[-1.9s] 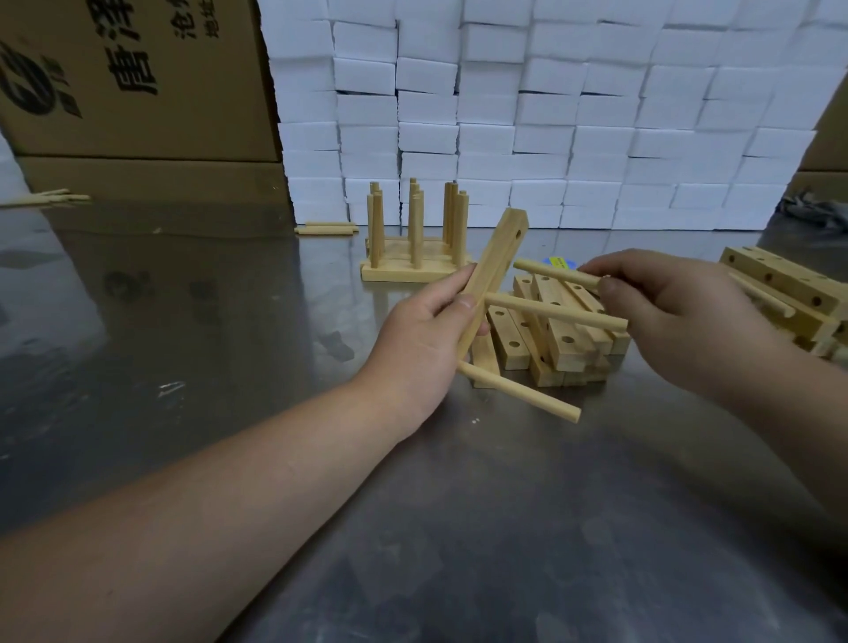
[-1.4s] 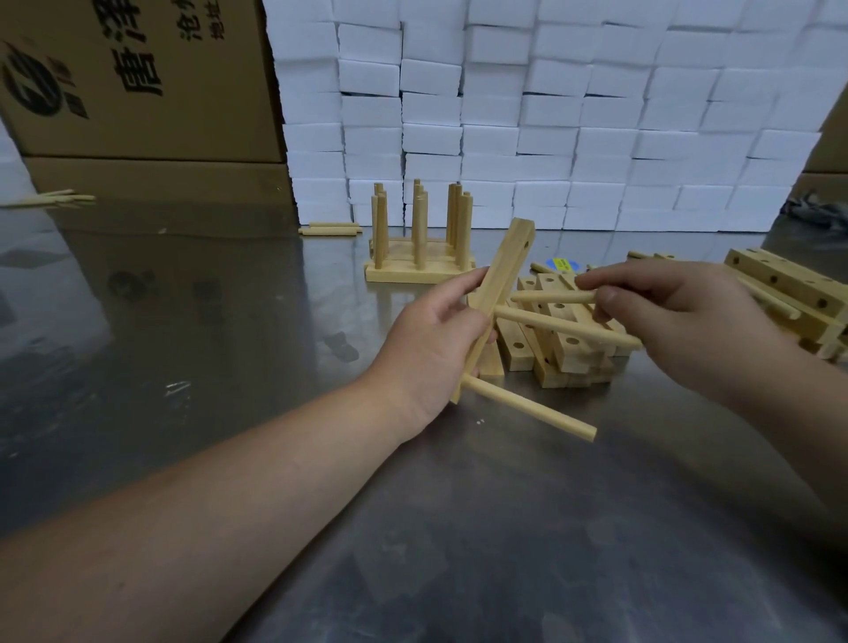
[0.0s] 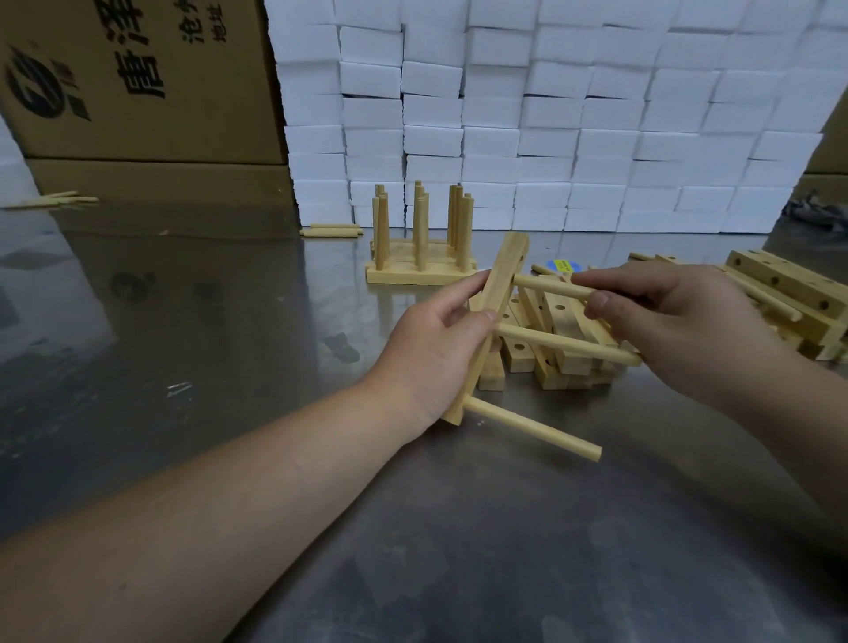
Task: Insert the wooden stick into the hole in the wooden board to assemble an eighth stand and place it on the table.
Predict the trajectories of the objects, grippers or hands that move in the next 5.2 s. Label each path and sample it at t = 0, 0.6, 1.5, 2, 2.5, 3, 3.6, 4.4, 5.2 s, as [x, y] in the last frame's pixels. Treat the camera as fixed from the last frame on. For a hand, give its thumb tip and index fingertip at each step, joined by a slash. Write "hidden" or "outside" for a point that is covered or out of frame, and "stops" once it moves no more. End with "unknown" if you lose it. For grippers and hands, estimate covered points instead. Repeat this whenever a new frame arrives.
wooden board with two pegs: [486, 326] [484, 336] [482, 347] [487, 349] [489, 358] [487, 360] [486, 357] [481, 361] [476, 366]
wooden stick: [567, 289] [565, 296] [569, 300] [574, 290] [582, 298] [585, 302] [565, 294] [564, 297] [575, 304]
left hand: [490, 300]/[506, 258] [496, 300]/[509, 257] [498, 314]/[512, 259] [504, 315]/[519, 256] [518, 302]/[525, 242] [518, 307]/[534, 247] [518, 306]/[529, 242] [511, 307]/[522, 253] [504, 312]/[526, 278]
right hand: [581, 291]/[556, 271] [570, 302]/[555, 293] [569, 300]/[558, 292] [581, 286]/[568, 293] [571, 311]/[559, 297] [569, 308]/[549, 288] [568, 297]/[544, 298] [577, 286]/[569, 273] [565, 307]/[544, 282]

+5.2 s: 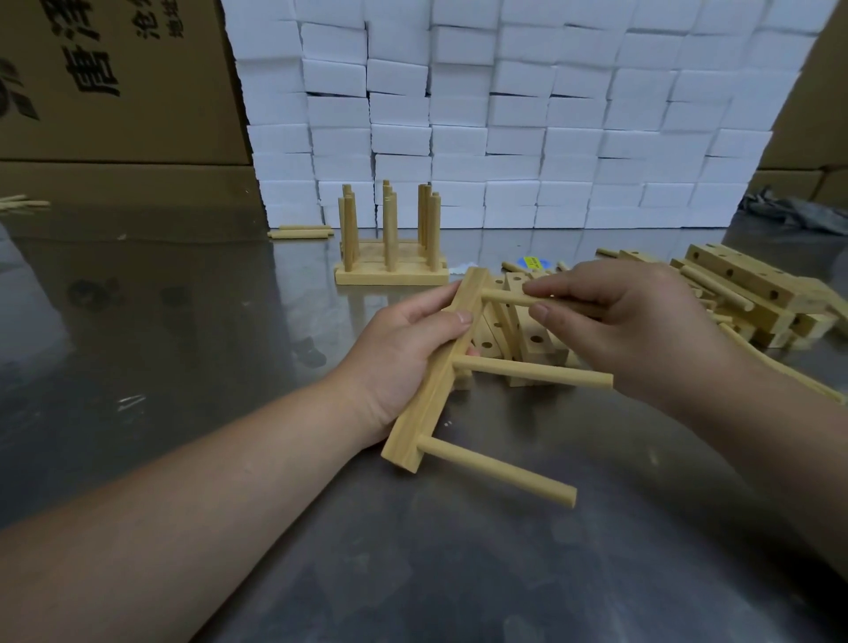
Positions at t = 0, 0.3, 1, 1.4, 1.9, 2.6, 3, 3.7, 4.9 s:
wooden board with two pegs: [441, 366] [448, 366] [449, 364] [443, 364] [442, 364] [421, 337] [426, 348] [479, 283] [481, 283]
wooden stick: [537, 301] [542, 301] [521, 293] [529, 299] [521, 297] [524, 225] [533, 240] [570, 206] [569, 216]
left hand: [468, 311]/[489, 277] [476, 308]/[498, 273] [479, 308]/[497, 260] [470, 308]/[490, 269] [470, 309]/[493, 273] [459, 293]/[515, 317] [478, 304]/[522, 345] [392, 256]/[407, 239] [408, 269]/[407, 253]
right hand: [527, 305]/[507, 280] [524, 303]/[514, 289] [524, 289]/[527, 316] [528, 297]/[532, 304] [528, 292]/[531, 306] [512, 327]/[497, 249] [510, 344]/[481, 312] [541, 280]/[534, 264] [552, 283]/[548, 248]

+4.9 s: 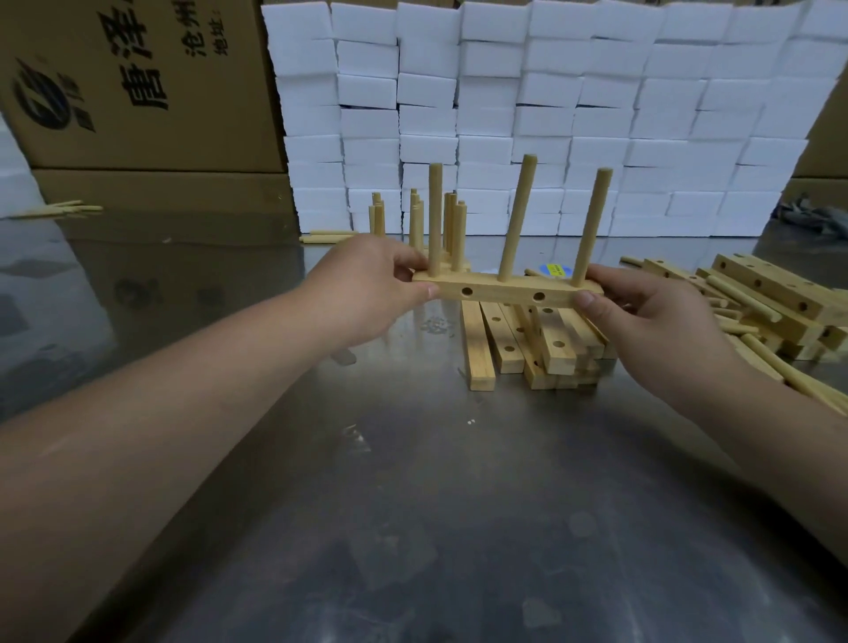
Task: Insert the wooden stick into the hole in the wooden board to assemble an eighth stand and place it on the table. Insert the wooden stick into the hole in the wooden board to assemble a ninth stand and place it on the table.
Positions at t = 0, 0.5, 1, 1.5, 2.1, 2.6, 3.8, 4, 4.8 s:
wooden board with two pegs: [505, 289] [417, 259] [418, 288] [433, 290] [452, 295] [443, 291] [424, 289] [420, 289] [412, 287]
wooden stick: [592, 227] [470, 207] [461, 244] [474, 249] [493, 247] [486, 250] [466, 250] [462, 250] [456, 245]
left hand: [435, 275]/[434, 260] [368, 257]/[361, 248] [374, 284]/[362, 275] [391, 278]/[375, 270] [415, 304]/[388, 306] [405, 289]/[392, 280] [378, 277]/[370, 280] [384, 278]/[364, 284] [479, 316]/[481, 305]
right hand: [574, 291]/[570, 257] [587, 284]/[574, 261] [582, 291]/[560, 286] [571, 300]/[558, 309] [587, 289]/[569, 289] [583, 296]/[564, 296] [580, 300]/[562, 304] [579, 302]/[564, 307] [626, 315]/[589, 311]

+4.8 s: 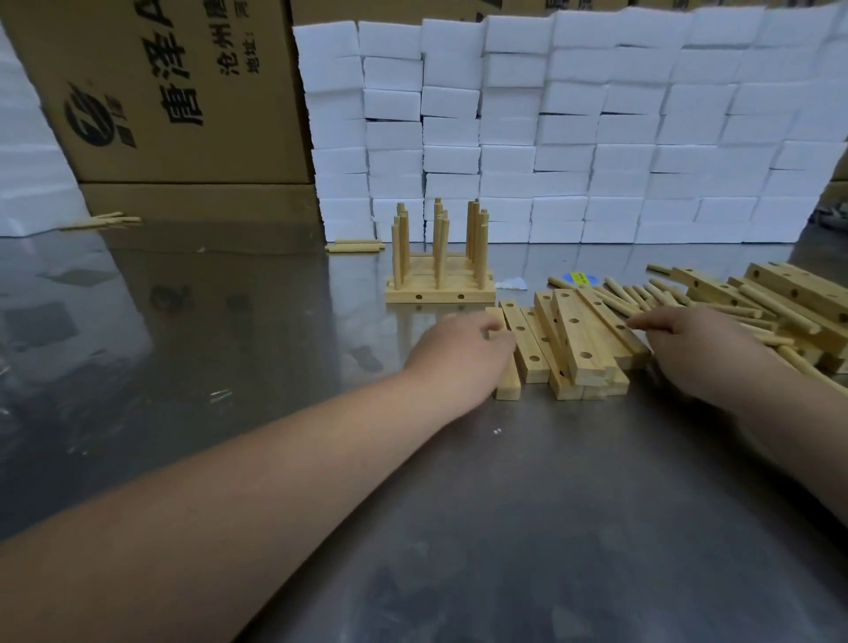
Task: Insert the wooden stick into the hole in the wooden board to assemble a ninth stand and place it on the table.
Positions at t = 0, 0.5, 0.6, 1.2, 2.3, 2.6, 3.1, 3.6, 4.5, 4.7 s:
wooden board with holes: [505, 355] [501, 348] [499, 348] [478, 337] [500, 287] [500, 288] [502, 288] [504, 290] [506, 288] [507, 278]
wooden stick: hidden hidden hidden [656, 283] [540, 338] [539, 350] [548, 355] [540, 355] [527, 348] [517, 341]
left hand: [504, 326]/[505, 315] [536, 373]/[501, 334] [521, 370]/[500, 335] [475, 351]/[458, 366] [469, 312]/[504, 317] [477, 310]/[504, 321] [481, 304]/[504, 325] [473, 304]/[492, 335] [487, 311]/[516, 315] [482, 305]/[507, 319]
right hand: [655, 325]/[615, 320] [662, 352]/[645, 311] [673, 354]/[646, 316] [658, 282]/[655, 287] [552, 349]/[527, 335] [540, 361]/[525, 347] [540, 365]/[521, 344] [537, 362]/[514, 319] [535, 348]/[523, 339] [528, 342]/[517, 333]

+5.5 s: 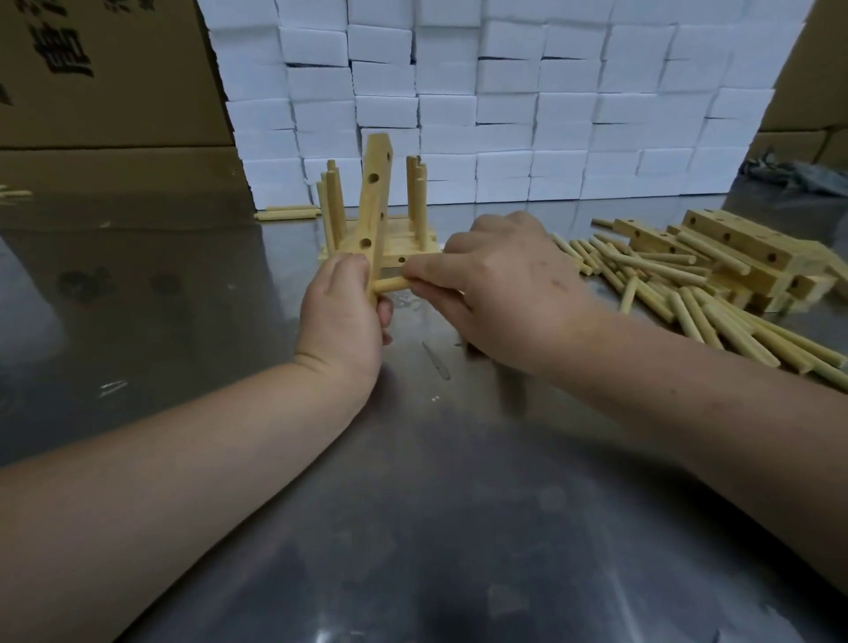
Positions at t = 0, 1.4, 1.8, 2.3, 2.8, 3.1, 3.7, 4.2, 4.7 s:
wooden board with holes: [372, 216] [390, 215] [391, 212] [366, 215] [390, 213] [394, 215] [408, 229] [416, 237] [402, 250]
wooden stick: [398, 284] [407, 289] [408, 289] [437, 267] [454, 281] [456, 283] [465, 288] [484, 305] [477, 316]
left hand: [353, 257]/[383, 269] [363, 255]/[395, 283] [359, 250]/[397, 286] [352, 251]/[386, 274] [367, 246]/[396, 277] [368, 246]/[400, 277] [377, 249]/[418, 257] [384, 270]/[425, 237] [388, 247]/[420, 267]
right hand: [400, 270]/[397, 265] [413, 289]/[413, 284] [412, 284]/[406, 283] [511, 137]/[505, 187] [591, 271]/[586, 253] [617, 273]/[626, 276] [461, 240]/[458, 243] [460, 226]/[452, 232] [441, 235]/[435, 235]

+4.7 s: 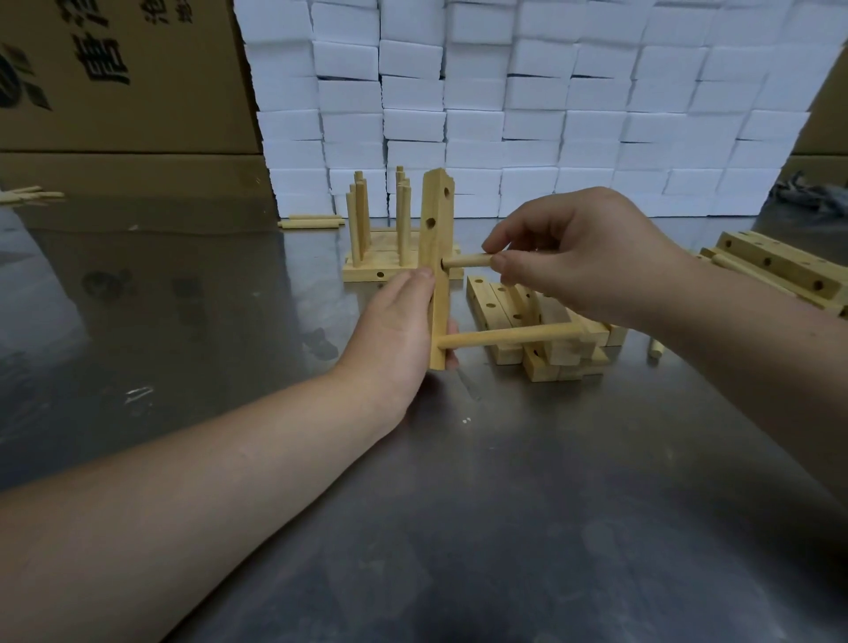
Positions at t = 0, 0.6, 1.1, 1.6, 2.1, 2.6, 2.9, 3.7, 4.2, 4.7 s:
wooden board with holes: [436, 265] [434, 275] [441, 276] [445, 276] [423, 279] [429, 283] [433, 284] [446, 298] [445, 304] [446, 307]
wooden stick: [511, 335] [510, 344] [516, 354] [519, 356] [500, 323] [503, 336] [504, 340] [514, 361] [518, 369] [521, 375]
wooden stick: [480, 260] [475, 271] [472, 275] [489, 276] [488, 257] [497, 268] [499, 271] [518, 288] [521, 292] [524, 298]
wooden stick: hidden hidden hidden hidden hidden hidden [598, 274] [510, 230] [504, 232] [505, 234]
left hand: [421, 262]/[454, 283] [425, 264]/[451, 234] [435, 267]/[458, 230] [435, 266]/[464, 233] [415, 268]/[441, 272] [421, 269]/[448, 273] [424, 267]/[450, 272] [444, 293]/[461, 248] [446, 276]/[463, 241] [450, 276]/[464, 238]
right hand: [479, 252]/[475, 252] [470, 269]/[472, 272] [467, 269]/[491, 277] [473, 235]/[488, 283] [614, 287]/[631, 302] [606, 289]/[581, 288] [598, 284]/[597, 274] [528, 217]/[517, 234] [511, 221]/[508, 232] [510, 220]/[501, 231]

